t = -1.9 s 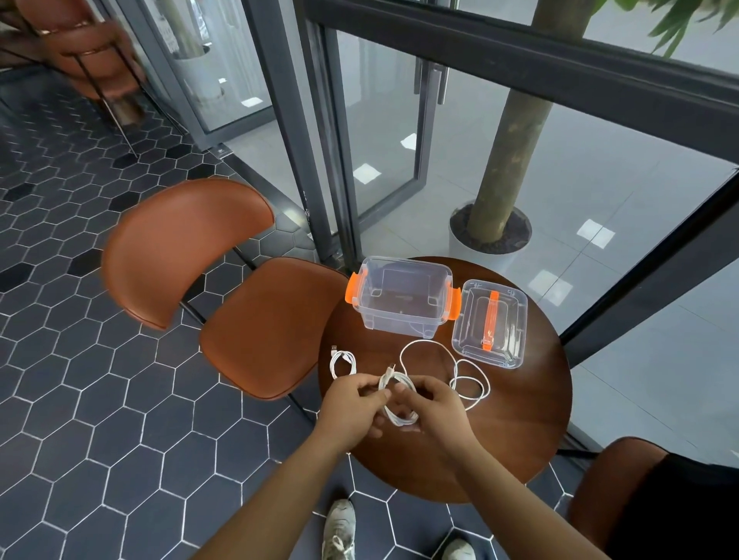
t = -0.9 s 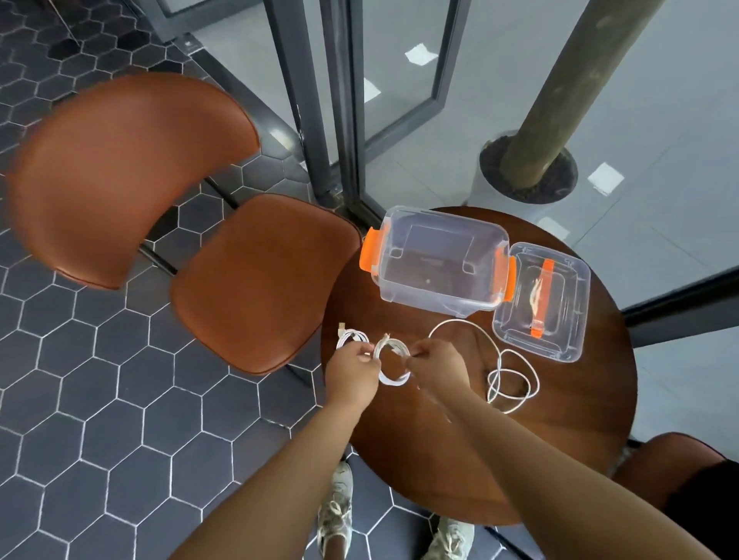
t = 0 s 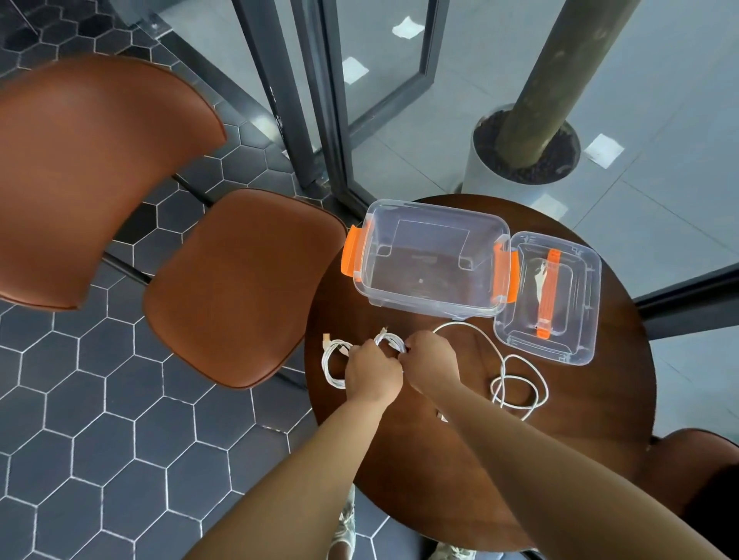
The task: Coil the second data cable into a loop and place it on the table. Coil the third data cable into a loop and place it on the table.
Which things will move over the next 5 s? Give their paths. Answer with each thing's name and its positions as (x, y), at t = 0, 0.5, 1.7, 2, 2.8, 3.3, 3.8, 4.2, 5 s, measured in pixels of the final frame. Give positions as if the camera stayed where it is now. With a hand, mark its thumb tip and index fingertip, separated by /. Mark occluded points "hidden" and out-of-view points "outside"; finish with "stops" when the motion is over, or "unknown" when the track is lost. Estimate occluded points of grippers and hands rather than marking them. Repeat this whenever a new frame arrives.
white data cable (third): (503, 375) (503, 375) (550, 409) (510, 465) (618, 486) (647, 508) (570, 509) (491, 470) (461, 323)
left hand: (388, 357)/(379, 352) (426, 385)/(424, 371) (503, 384)/(520, 392) (529, 414)/(537, 420) (532, 336)/(561, 342) (582, 480)/(583, 524) (519, 402)/(566, 405) (450, 370)/(508, 364) (150, 201)/(203, 194)
right hand: (411, 355)/(407, 358) (489, 395)/(472, 390) (564, 434)/(559, 385) (549, 417)/(522, 410) (558, 467)/(581, 482) (569, 421)/(567, 445) (573, 414)/(570, 424) (514, 495)/(531, 506) (624, 420)/(616, 416)

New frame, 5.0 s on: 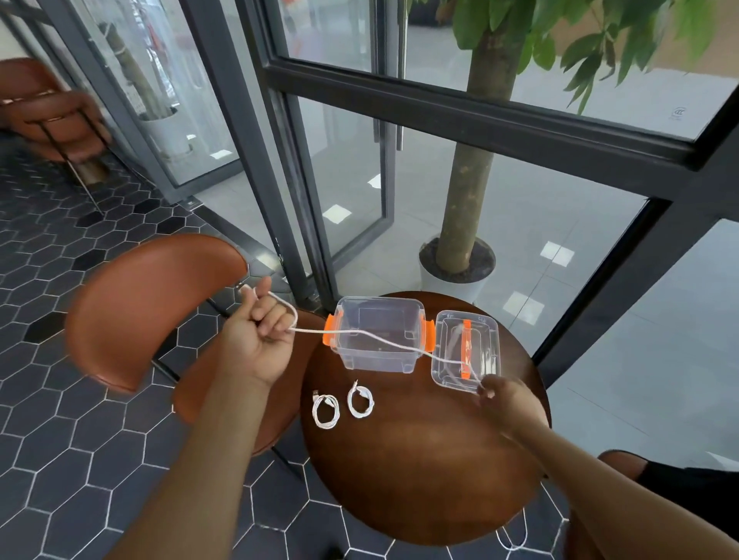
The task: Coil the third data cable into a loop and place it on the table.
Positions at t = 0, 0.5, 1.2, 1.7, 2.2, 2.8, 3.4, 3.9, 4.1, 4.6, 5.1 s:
white data cable (third): (369, 337) (380, 407) (381, 396) (404, 367) (367, 375) (369, 378) (364, 381) (365, 362) (367, 356) (369, 373) (378, 391)
left hand: (254, 286)/(274, 280) (333, 316)/(356, 320) (352, 331)/(384, 332) (378, 379)/(394, 397) (351, 335)/(367, 342) (373, 341)/(387, 361) (368, 349)/(390, 366) (356, 334)/(368, 336) (354, 331)/(363, 336) (353, 334)/(381, 325) (394, 367)/(410, 384)
right hand: (481, 397)/(477, 395) (381, 387)/(373, 408) (387, 406)/(401, 425) (382, 329)/(395, 342) (379, 374)/(380, 380) (406, 378)/(418, 393) (396, 344)/(396, 346) (383, 385)/(381, 391) (389, 396)/(379, 403) (422, 394)/(433, 418) (403, 344)/(411, 363)

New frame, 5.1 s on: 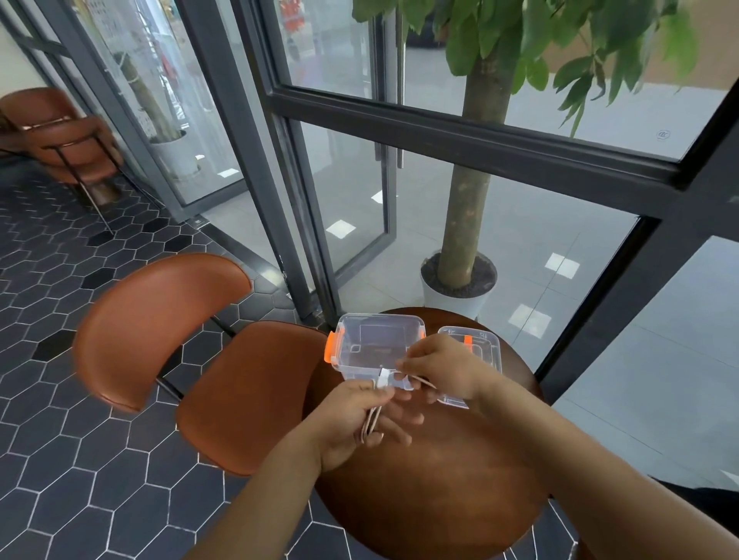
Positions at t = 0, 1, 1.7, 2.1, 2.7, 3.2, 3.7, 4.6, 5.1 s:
white data cable (third): (375, 410) (381, 383) (400, 389) (406, 383) (401, 366) (411, 402) (405, 420) (411, 415) (421, 420)
left hand: (391, 386)/(407, 403) (370, 376)/(373, 372) (401, 381)/(409, 382) (398, 383)/(402, 382) (388, 370)/(398, 370) (401, 398)/(413, 404) (395, 412)/(392, 428) (393, 409)/(399, 412) (402, 412)/(400, 422)
right hand: (399, 363)/(407, 382) (405, 393)/(401, 401) (406, 391)/(412, 392) (421, 378)/(426, 383) (454, 381)/(450, 391) (427, 407)/(412, 399) (410, 411)/(408, 410) (423, 404)/(408, 410) (424, 408)/(417, 418)

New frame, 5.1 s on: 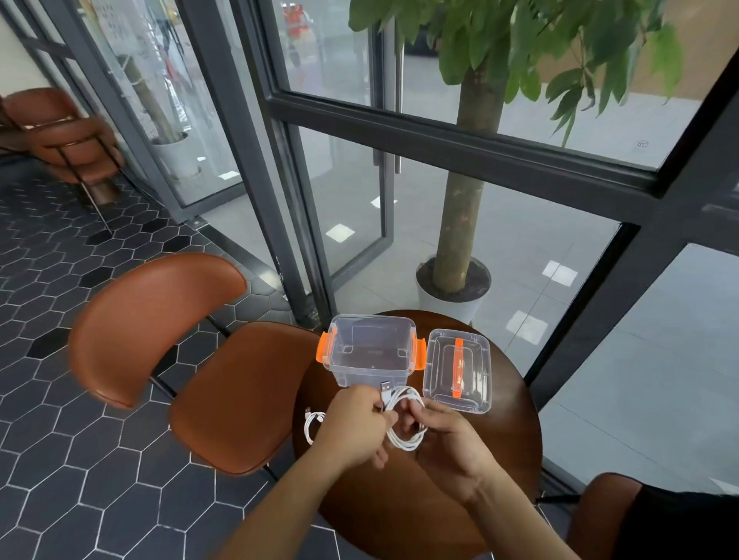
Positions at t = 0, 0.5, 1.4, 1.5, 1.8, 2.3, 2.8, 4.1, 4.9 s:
white data cable (third): (404, 417) (408, 423) (374, 436) (373, 436) (375, 431) (380, 434) (387, 430) (336, 461) (336, 459)
left hand: (387, 409)/(385, 419) (397, 417)/(400, 419) (354, 435)/(364, 414) (355, 436)/(367, 418) (354, 432)/(377, 425) (362, 431)/(376, 428) (376, 429)/(390, 417) (322, 474)/(327, 462) (329, 478)/(330, 454)
right hand: (406, 405)/(400, 414) (411, 410)/(400, 413) (384, 429)/(380, 427) (384, 436)/(377, 431) (376, 425)/(371, 427) (394, 421)/(393, 407) (393, 429)/(396, 407) (345, 448)/(346, 445) (361, 456)/(359, 446)

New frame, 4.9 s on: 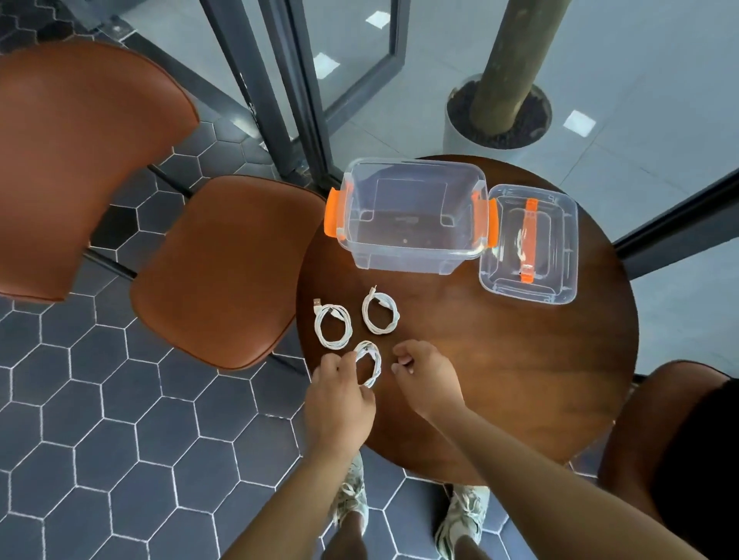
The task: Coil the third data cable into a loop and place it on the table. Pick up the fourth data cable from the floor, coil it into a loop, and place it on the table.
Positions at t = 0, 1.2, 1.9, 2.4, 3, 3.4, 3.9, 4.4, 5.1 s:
white data cable (fourth): (533, 449) (533, 449) (533, 449) (486, 438) (497, 556) outside hidden hidden hidden
left hand: (358, 392)/(356, 362) (413, 500)/(396, 467) (428, 419)/(424, 393) (431, 422)/(426, 399) (458, 469)/(451, 449) (423, 498)/(417, 509) (363, 523)/(372, 545) (383, 458)/(404, 475) (450, 354)/(476, 371)
right hand: (399, 364)/(395, 350) (484, 479)/(488, 471) (492, 414)/(500, 402) (474, 410)/(473, 412) (482, 471)/(480, 472) (514, 514)/(521, 539) (640, 501)/(610, 512) outside (550, 334)/(601, 229)

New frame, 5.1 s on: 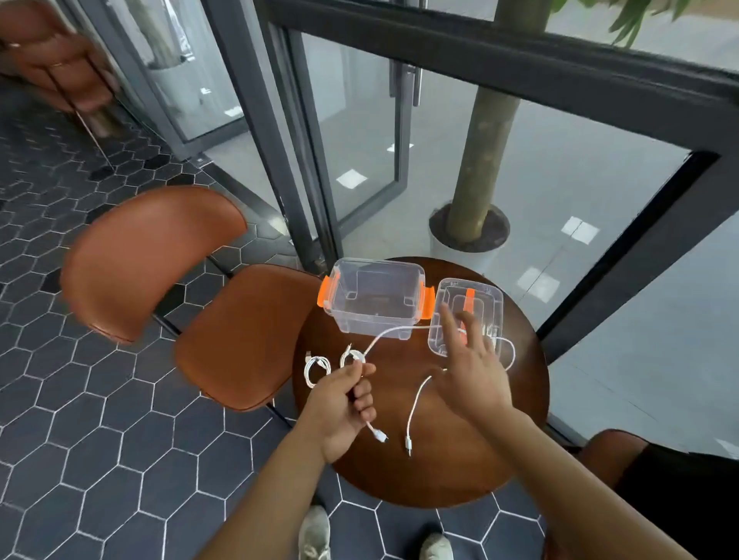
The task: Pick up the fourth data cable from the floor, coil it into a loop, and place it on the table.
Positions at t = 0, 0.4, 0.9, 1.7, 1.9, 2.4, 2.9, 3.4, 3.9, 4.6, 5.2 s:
white data cable (fourth): (413, 341) (358, 355) (321, 371) (327, 323) (333, 325) (309, 292) (325, 303) (321, 301) (323, 288) (308, 313) (313, 321)
left hand: (361, 364)/(374, 374) (368, 369)/(385, 378) (336, 328)/(339, 313) (366, 327)/(397, 349) (358, 319)/(382, 325) (319, 280)/(335, 275) (361, 321)/(374, 333) (360, 308)/(377, 318) (340, 288)/(359, 279) (288, 284)/(347, 307) (317, 285)/(390, 329)
right hand: (428, 362)/(445, 301) (388, 349)/(375, 343) (368, 395)/(366, 400) (371, 316)/(382, 316) (389, 319)/(385, 328) (363, 372)/(362, 375) (370, 312)/(377, 309) (379, 301)/(378, 313) (364, 351)/(356, 363) (373, 359)/(371, 365) (378, 311)/(369, 318)

